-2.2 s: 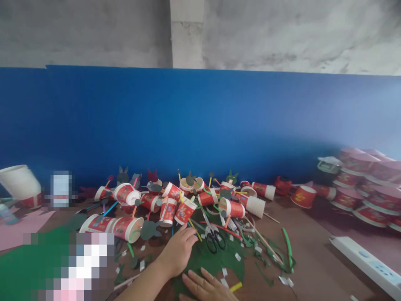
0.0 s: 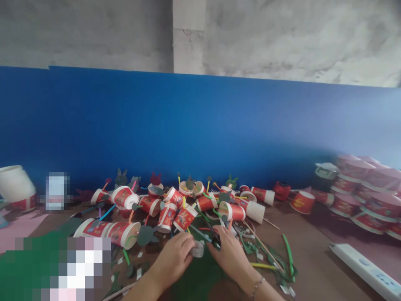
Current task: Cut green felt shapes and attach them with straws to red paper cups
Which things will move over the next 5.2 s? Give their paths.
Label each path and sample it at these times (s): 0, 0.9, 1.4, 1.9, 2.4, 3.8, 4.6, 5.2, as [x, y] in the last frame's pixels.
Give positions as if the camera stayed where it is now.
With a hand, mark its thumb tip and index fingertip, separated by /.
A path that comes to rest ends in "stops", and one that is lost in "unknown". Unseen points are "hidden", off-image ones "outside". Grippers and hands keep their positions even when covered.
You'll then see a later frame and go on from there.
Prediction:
small tape roll: [198, 248] [193, 271] [189, 273] [193, 279] [198, 262] [192, 281] [192, 287] [192, 287]
left hand: [188, 251]/[197, 250] [172, 288]/[185, 246] [182, 261]/[196, 239] outside/[192, 241] [183, 248]/[187, 238] [195, 294]/[194, 249] [184, 277]/[193, 272] [184, 274]/[191, 269]
right hand: [212, 242]/[211, 230] [205, 289]/[188, 260] [196, 289]/[187, 267] outside/[191, 269] [204, 276]/[197, 257] outside/[193, 269] [232, 212]/[230, 219] [220, 227]/[218, 223]

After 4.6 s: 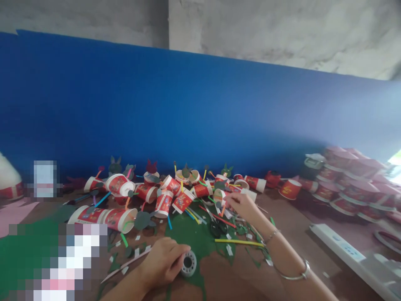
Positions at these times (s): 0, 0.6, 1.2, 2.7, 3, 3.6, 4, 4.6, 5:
white marker with red end: hidden hidden [204, 210] [204, 213] [195, 237] [195, 242] [203, 229] [201, 233] [201, 234]
left hand: [181, 255]/[189, 251] [181, 253]/[188, 249] [184, 234]/[186, 213] [176, 224]/[184, 222] [169, 233]/[181, 229] [172, 255]/[183, 260] [180, 284]/[194, 259] [179, 300]/[194, 266] [177, 298]/[193, 265]
right hand: [227, 198]/[225, 205] [214, 212]/[213, 208] [206, 208]/[202, 208] [195, 215]/[193, 216] [198, 270]/[187, 245] [198, 275]/[187, 253] [208, 251]/[195, 235] [208, 254]/[193, 242] [208, 254]/[193, 242]

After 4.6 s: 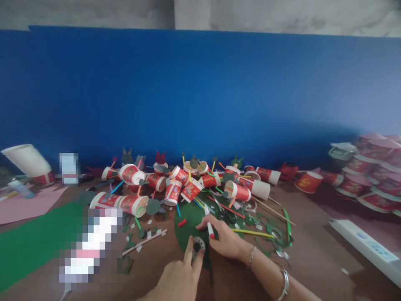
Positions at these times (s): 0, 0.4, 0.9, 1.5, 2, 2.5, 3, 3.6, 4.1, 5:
white marker with red end: [209, 222] [209, 222] [208, 222] [188, 225] [178, 236] [176, 238] [178, 231] [189, 221] [207, 225] [224, 245]
left hand: [187, 278]/[202, 250] [186, 276]/[201, 249] [198, 271]/[203, 250] [200, 273]/[205, 251] [202, 273]/[206, 250] [203, 272]/[206, 253] [202, 272]/[205, 252] [199, 272]/[204, 252] [198, 274]/[204, 252] [197, 275]/[206, 250]
right hand: [215, 241]/[201, 229] [215, 241]/[201, 229] [213, 238]/[201, 230] [183, 220]/[185, 234] [169, 237]/[181, 242] [166, 240]/[177, 243] [168, 230]/[179, 236] [183, 216]/[187, 228] [204, 219]/[202, 229] [221, 240]/[217, 243]

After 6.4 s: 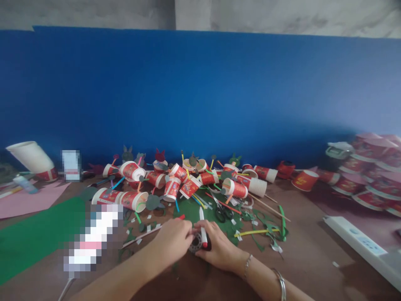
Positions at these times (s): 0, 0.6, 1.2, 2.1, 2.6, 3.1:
white marker with red end: [203, 228] [204, 232] [200, 275] [196, 283] [195, 281] [200, 277]
left hand: [192, 235]/[190, 240] [200, 248]/[195, 250] [201, 249]/[191, 246] [193, 258]/[200, 232] stops
right hand: [203, 253]/[195, 231] [205, 256]/[196, 234] outside outside outside outside

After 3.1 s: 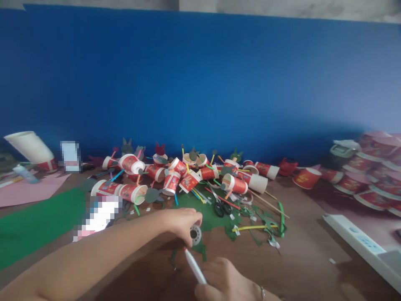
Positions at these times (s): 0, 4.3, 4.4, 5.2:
small tape roll: [194, 235] [191, 224] [192, 229] [193, 237]
white marker with red end: [196, 269] [214, 216] [217, 213] [219, 262]
left hand: [188, 249]/[200, 228] [177, 227]/[191, 219] [184, 230]/[196, 221] [200, 233]/[190, 230]
right hand: [201, 299]/[202, 299] [206, 229]/[202, 214] [211, 219]/[207, 211] [214, 258]/[205, 258]

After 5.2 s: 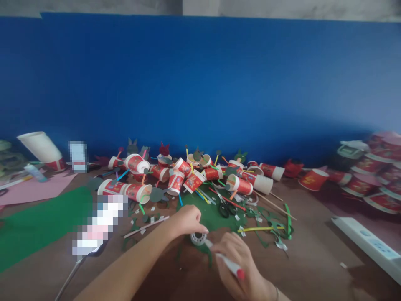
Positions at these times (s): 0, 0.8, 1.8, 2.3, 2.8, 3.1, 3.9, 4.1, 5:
white marker with red end: [227, 261] [199, 272] [201, 270] [201, 269] [200, 266] [198, 267] [194, 268] [198, 269] [223, 253]
right hand: [221, 257]/[212, 256] [195, 281]/[192, 270] [200, 289]/[192, 271] [197, 282]/[192, 267] [200, 271]/[192, 264] [197, 271]/[191, 264] [192, 276]/[190, 266] [197, 277]/[193, 268] [222, 254]/[214, 258]

